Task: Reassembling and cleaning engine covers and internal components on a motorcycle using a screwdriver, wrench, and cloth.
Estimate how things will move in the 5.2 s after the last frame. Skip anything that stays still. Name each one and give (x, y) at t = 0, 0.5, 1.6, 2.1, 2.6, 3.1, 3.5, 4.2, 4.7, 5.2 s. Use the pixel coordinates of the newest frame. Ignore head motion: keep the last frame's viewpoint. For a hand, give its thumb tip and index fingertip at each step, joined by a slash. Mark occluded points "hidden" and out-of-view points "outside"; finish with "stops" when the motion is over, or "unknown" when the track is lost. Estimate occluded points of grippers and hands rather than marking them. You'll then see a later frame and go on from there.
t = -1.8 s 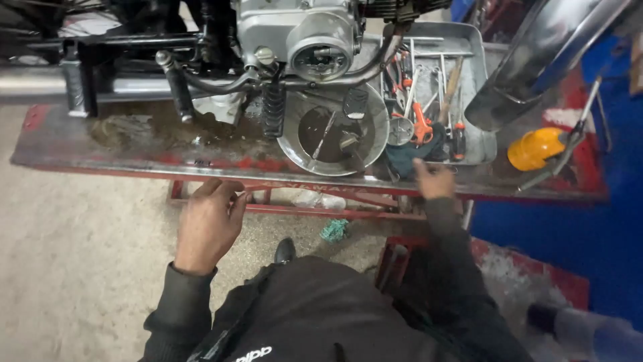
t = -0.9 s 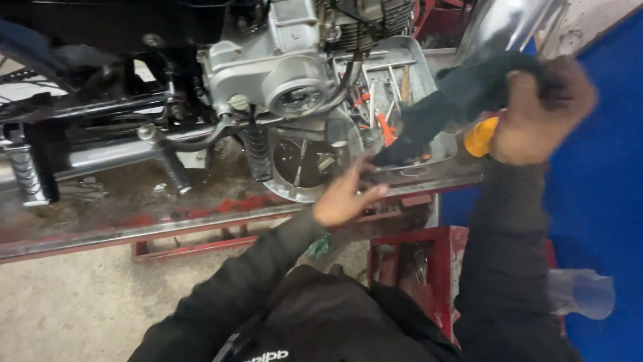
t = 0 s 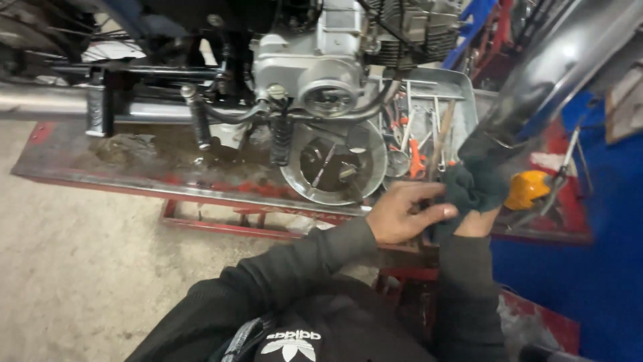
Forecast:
dark teal cloth: (472, 187) (342, 179) (334, 111) (340, 108) (311, 116) (313, 113) (334, 117) (326, 128) (318, 117) (328, 116)
left hand: (457, 215)/(453, 193) (345, 158)/(355, 162) (247, 173)/(256, 165) (253, 188)/(263, 183) (247, 193)/(257, 188) (249, 201)/(259, 196) (250, 201)/(261, 200) (245, 209)/(256, 205) (249, 207)/(260, 203) (252, 209)/(263, 206)
right hand: (446, 158)/(458, 162) (330, 208)/(348, 169) (326, 130)/(329, 118) (336, 122)/(333, 109) (303, 122)/(314, 105) (307, 104)/(310, 94) (341, 108)/(336, 99) (311, 136)/(313, 127) (305, 120)/(319, 110) (327, 128)/(325, 114)

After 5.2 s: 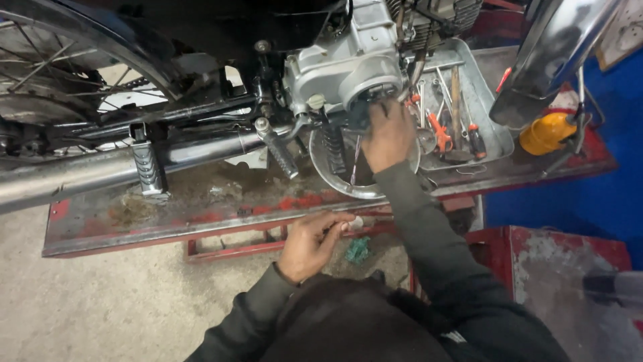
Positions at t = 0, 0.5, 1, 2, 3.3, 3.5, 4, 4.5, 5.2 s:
dark teal cloth: (362, 114) (397, 179) (427, 196) (458, 137) stops
large black and orange screwdriver: (474, 133) (474, 133) (474, 133) hidden (390, 188) (389, 186) (386, 188) (391, 184) (392, 185)
left hand: (345, 225)/(354, 219) (399, 188)/(397, 175) (463, 186)/(450, 162) (429, 185)/(424, 187) (381, 133)/(384, 115) (383, 130)/(373, 116) (382, 129)/(375, 120) (400, 143)/(400, 155) (398, 149)/(401, 157)
right hand: (375, 126)/(372, 113) (408, 187)/(401, 161) (432, 204)/(429, 185) (488, 131)/(498, 138) (401, 193)/(394, 177) (415, 180)/(388, 195) (393, 177)/(380, 198) (402, 172)/(395, 204) (387, 188)/(409, 174)

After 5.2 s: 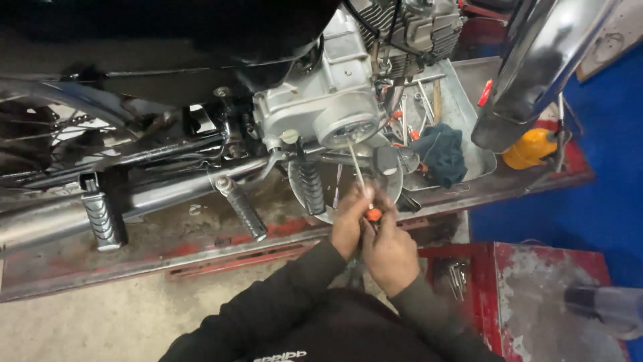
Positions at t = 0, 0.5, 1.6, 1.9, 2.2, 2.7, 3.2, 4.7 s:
large black and orange screwdriver: (373, 213) (377, 222) (383, 220) (382, 220) (379, 222) (382, 224) (385, 223) (395, 225)
left hand: (376, 188)/(379, 195) (356, 164)/(365, 160) (361, 154)/(363, 159) (365, 156)/(365, 159) (349, 160)/(364, 158) (356, 159)/(365, 160) (366, 162)/(363, 162) (337, 151)/(335, 140)
right hand: (366, 223)/(389, 207) (380, 227)/(377, 221) (378, 241)/(396, 221) (384, 250)/(393, 224) (396, 239)/(383, 231) (381, 252)/(392, 227) (383, 252)/(399, 225) (398, 236)/(403, 223)

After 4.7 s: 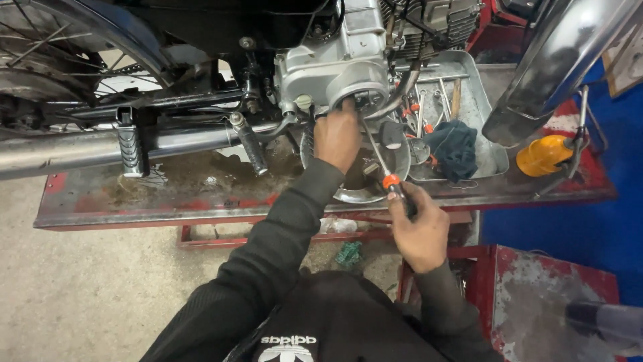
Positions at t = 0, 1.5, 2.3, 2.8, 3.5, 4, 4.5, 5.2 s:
large black and orange screwdriver: (393, 186) (410, 182) (427, 166) (416, 174) (426, 175) stops
left hand: (349, 120)/(348, 109) (357, 113)/(350, 115) (355, 113)/(351, 115) (350, 126)/(346, 125) (358, 124)/(352, 124) (358, 117)/(354, 120) (350, 118)/(345, 118) (349, 124)/(352, 130)
right hand: (393, 196)/(401, 186) (417, 190)/(418, 177) (429, 185)/(430, 161) (419, 194)/(422, 172) (427, 195)/(431, 171) (431, 188)/(434, 168) (425, 192)/(429, 167) (430, 187)/(438, 161)

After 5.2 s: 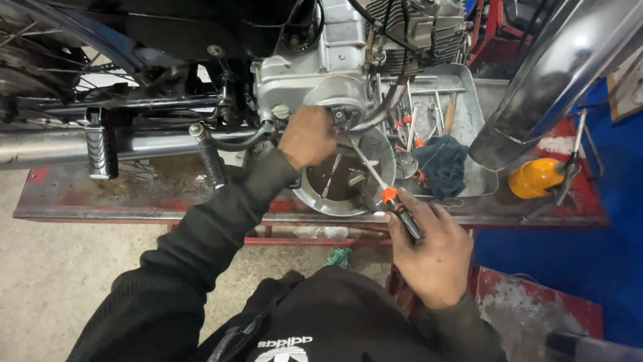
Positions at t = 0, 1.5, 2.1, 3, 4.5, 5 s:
large black and orange screwdriver: (392, 199) (426, 167) (406, 138) stops
small dark metal engine part: (340, 118) (339, 117) (334, 123) (350, 176) (413, 240) (433, 224)
left hand: (325, 139)/(328, 146) (334, 129)/(330, 125) (330, 130)/(328, 135) (347, 186)/(347, 183) (396, 232)/(398, 221) (365, 239)/(366, 232)
right hand: (393, 215)/(402, 189) (421, 178)/(441, 160) (347, 135)/(346, 120) (351, 186)/(354, 175) (411, 236)/(411, 229) (425, 216)/(427, 214)

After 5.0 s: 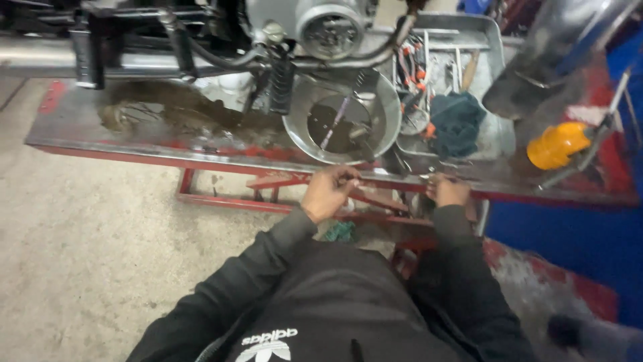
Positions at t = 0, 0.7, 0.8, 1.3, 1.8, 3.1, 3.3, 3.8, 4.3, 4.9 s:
dark teal cloth: (455, 124) (455, 124) (455, 124) (456, 118) (403, 152) (306, 198) (300, 184) (309, 125) (316, 120) (317, 113)
small dark metal engine part: (434, 180) (433, 168) (437, 166) (427, 166) stops
small orange-collared screwdriver: hidden hidden hidden hidden hidden hidden hidden (365, 92) (342, 78) (337, 68)
left hand: (356, 181)/(357, 175) (355, 172)/(356, 169) (357, 173)/(357, 168) (381, 155)/(382, 153) (400, 131)/(394, 140) (300, 161)/(305, 158) (294, 136)/(299, 131) (320, 50)/(313, 39) (329, 49)/(318, 39) (322, 47)/(319, 30)
right hand: (428, 177)/(431, 176) (429, 170)/(432, 175) (435, 173)/(437, 179) (463, 131)/(474, 130) (421, 153)/(443, 112) (445, 93)/(456, 82) (440, 83)/(444, 76) (359, 98)/(367, 83) (342, 86)/(344, 73) (337, 73)/(336, 62)

